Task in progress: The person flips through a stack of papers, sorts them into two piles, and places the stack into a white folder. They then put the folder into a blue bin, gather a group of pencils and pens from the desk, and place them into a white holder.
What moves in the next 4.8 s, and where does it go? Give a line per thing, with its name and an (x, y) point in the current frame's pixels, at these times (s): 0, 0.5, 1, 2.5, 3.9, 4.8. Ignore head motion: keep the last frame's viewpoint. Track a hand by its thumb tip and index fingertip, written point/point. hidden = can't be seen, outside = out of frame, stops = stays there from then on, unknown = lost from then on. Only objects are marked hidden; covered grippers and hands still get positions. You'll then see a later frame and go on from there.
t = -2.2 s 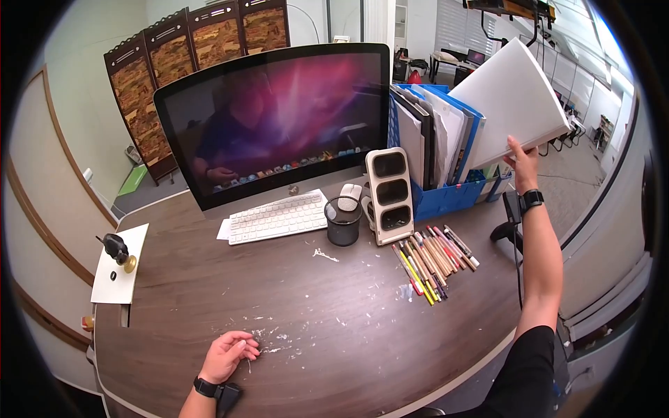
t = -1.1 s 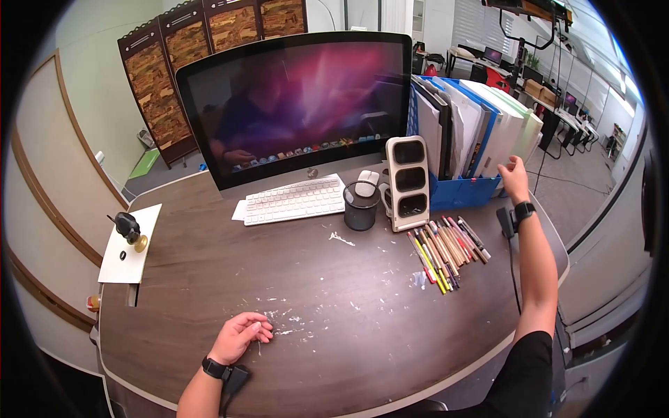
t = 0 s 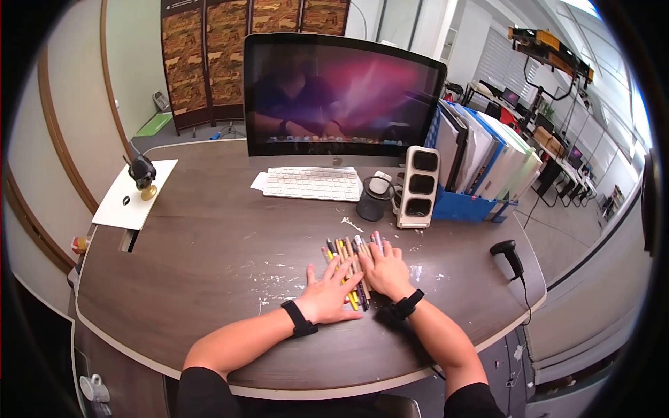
long yellow pencil: (358, 261) (289, 254) (289, 260) (278, 253) (263, 247) (261, 262)
clear pen with red ends: (374, 259) (330, 261) (287, 260) (273, 258) (257, 252) (261, 270)
black grip pen: hidden hidden (291, 253) (282, 249) (268, 243) (266, 254)
white marker with red cap: hidden (332, 260) (333, 256) (328, 275) stops
blue pen: hidden (326, 269) (326, 267) (321, 268) (316, 278) (316, 278)
red and pink pens: (378, 246) (360, 239) hidden hidden (353, 259) (353, 259)
bunch of short wooden pencils: (368, 261) (351, 268) (349, 266) (351, 269) (339, 271) (339, 271)
group of green, yellow and purple pencils: (350, 270) (316, 270) (316, 268) (306, 265) (296, 270) (296, 270)
pair of natural wood pencils: hidden (295, 249) (297, 249) (288, 246) (278, 249) (270, 255)
left hand: (361, 314)/(360, 273) (306, 299)/(311, 266) (315, 311)/(322, 277) (323, 298)/(328, 266) (288, 285)/(291, 253) (260, 276)/(256, 250)
right hand: (363, 258)/(373, 246) (344, 258)/(353, 234) (336, 275)/(335, 247) (345, 283)/(347, 250) (367, 279)/(371, 252) (332, 279)/(326, 254)

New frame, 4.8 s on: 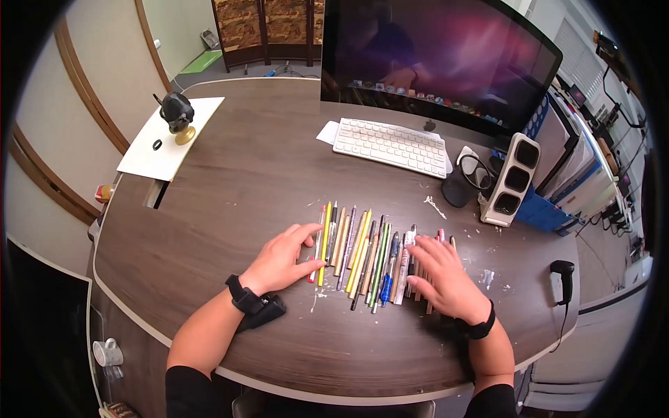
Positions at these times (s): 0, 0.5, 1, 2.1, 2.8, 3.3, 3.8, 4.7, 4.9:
long yellow pencil: (325, 243) (325, 243) (325, 243) (306, 237) (312, 243) (314, 244) (311, 238) stops
clear pen with red ends: (318, 245) (308, 229) (301, 229) (303, 233) (308, 241) (308, 244) (308, 264) (305, 259) (311, 266)
black grip pen: (332, 232) (332, 232) (332, 232) hidden (303, 239) (305, 241) (309, 256) (305, 256) (312, 260)
white marker with red cap: (403, 268) (403, 268) (403, 268) (403, 268) (403, 268) (404, 259) (323, 261) (315, 264) (322, 269)
blue pen: (390, 270) (390, 270) (390, 270) (390, 270) (390, 270) (390, 270) (390, 270) (393, 271) (365, 268)
left hand: (322, 265)/(321, 228) (299, 251)/(304, 217) (303, 247)/(301, 211) (307, 234)/(311, 240) (312, 233)/(318, 246) (315, 237)/(319, 248) (325, 257)/(333, 254) (323, 258)/(324, 262) (326, 260)/(331, 266)
right hand: (412, 283)/(412, 249) (431, 270)/(433, 247) (421, 290)/(423, 272) (339, 248)/(339, 245) (393, 253)/(383, 245) (406, 307)/(393, 299) (336, 320)/(319, 310) (385, 314)/(373, 306) (363, 320)/(348, 311)

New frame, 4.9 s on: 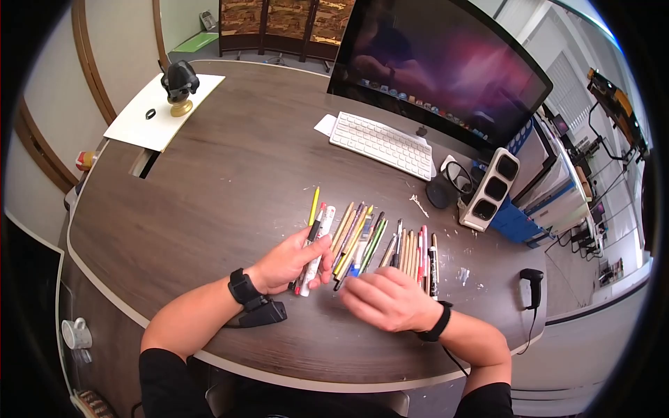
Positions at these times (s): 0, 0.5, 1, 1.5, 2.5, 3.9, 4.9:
black grip pen: (309, 240) (310, 234) (336, 251) hidden hidden hidden hidden
white marker with red cap: (317, 251) (319, 238) (343, 255) (488, 204) (469, 188) stops
blue pen: (361, 251) (305, 241) (323, 250) hidden hidden hidden hidden
black and clear gel pen: (397, 249) (397, 249) (397, 249) (397, 249) (397, 249) (398, 251) (339, 293)
left hand: (327, 239)/(329, 247) (327, 242)/(329, 256) (336, 261)/(344, 277) (334, 252)/(360, 273) (345, 279)/(355, 282) (345, 301)/(361, 288) (346, 286)/(347, 292)
right hand: (360, 299)/(348, 289) (319, 298)/(299, 283) (321, 309)/(319, 294) (473, 202)/(475, 198) (473, 193)/(482, 178) (407, 280)/(401, 273) (412, 300)/(408, 291)

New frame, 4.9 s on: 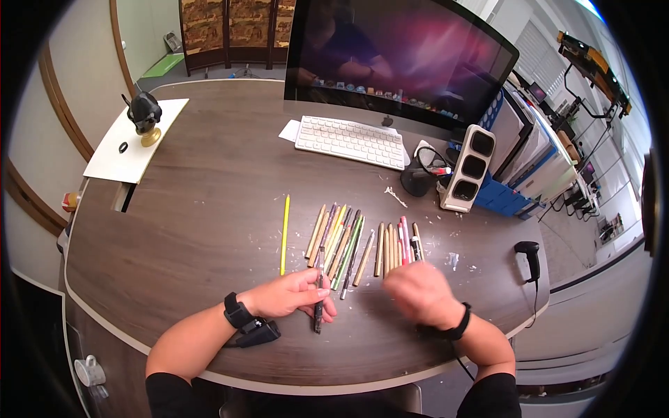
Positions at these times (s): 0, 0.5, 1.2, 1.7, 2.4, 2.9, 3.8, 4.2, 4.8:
black marker with white cap: (417, 253) (426, 260) (319, 284) (321, 280) (333, 282) (357, 297) (334, 299) (464, 155) (433, 158)
red and pink pens: (403, 245) (403, 245) (403, 245) (408, 237) (395, 269) (356, 291) (346, 298) (469, 151) (432, 160)
left hand: (325, 290)/(328, 295) (322, 286)/(326, 288) (320, 286)/(319, 283) (320, 286)/(319, 285) (336, 302)/(317, 302) (366, 309)/(358, 298) (368, 313)/(365, 304) (355, 294)/(359, 295) (356, 300)/(359, 302)
right hand: (396, 295)/(388, 287) (425, 293)/(430, 282) (411, 256)/(415, 250) (404, 257)/(413, 256) (373, 290)/(377, 286) (341, 319)/(340, 291) (351, 324)/(342, 302) (472, 173)/(477, 167) (443, 154)/(441, 152)

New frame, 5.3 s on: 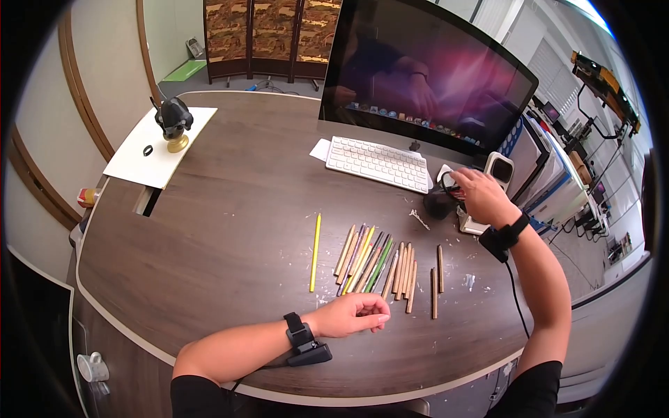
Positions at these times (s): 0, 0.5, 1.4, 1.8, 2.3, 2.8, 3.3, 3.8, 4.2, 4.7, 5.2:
bunch of short wooden pencils: (405, 272) (405, 272) (407, 269) (401, 265) (407, 256) (417, 255) (422, 273) (417, 295) (413, 298) (412, 292) (496, 238)
left hand: (383, 320)/(387, 321) (383, 333)/(388, 327) (383, 334)/(386, 329) (384, 333)/(386, 328) (385, 332)/(386, 329) (385, 332)/(386, 331) (396, 306)/(395, 260) (433, 303)/(441, 279) (434, 304)/(435, 289) (419, 282)/(412, 281) (427, 299)/(430, 276)
right hand: (467, 194)/(457, 178) (446, 273)/(448, 252) (403, 272)/(425, 259) (395, 277)/(417, 248) (410, 274)/(420, 253) (423, 265)/(428, 257) (409, 283)/(414, 274) (394, 302)/(395, 281) (392, 309)/(390, 282) (398, 316)/(393, 308) (489, 241)/(486, 247)

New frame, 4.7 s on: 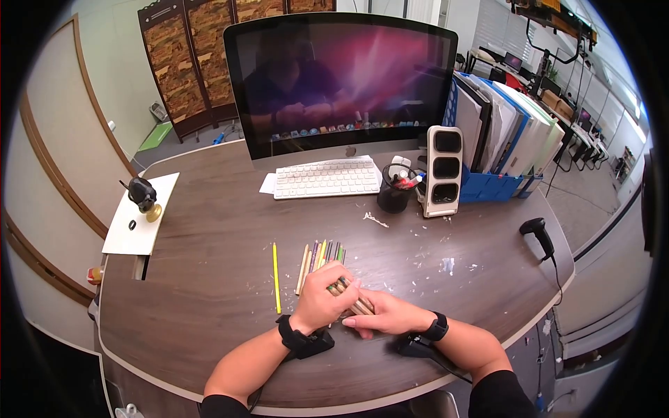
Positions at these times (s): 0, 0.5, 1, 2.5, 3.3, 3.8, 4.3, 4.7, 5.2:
bunch of short wooden pencils: (352, 298) (458, 215) (454, 201) (439, 199) stops
group of green, yellow and purple pencils: (327, 257) (327, 257) (327, 257) (327, 257) (321, 279) (315, 282) (319, 289) stops
pair of natural wood pencils: (304, 269) (304, 269) (304, 269) (307, 255) (301, 263) (273, 250) (291, 249) (286, 245) (321, 273)
left hand: (360, 286)/(353, 286) (375, 300)/(375, 277) (375, 311)/(379, 291) (303, 274)/(299, 261) (296, 276)/(291, 271) (273, 265)/(265, 255) (288, 261)/(283, 241) (293, 245)/(299, 247) (319, 281)/(314, 280)
right hand: (346, 323)/(345, 315) (453, 219)/(452, 225) (459, 184)/(448, 198) (332, 269)/(334, 264) (326, 287)/(310, 281) (315, 287)/(309, 283) (314, 281)/(304, 278) (302, 287)/(287, 281) (337, 292)/(328, 290)

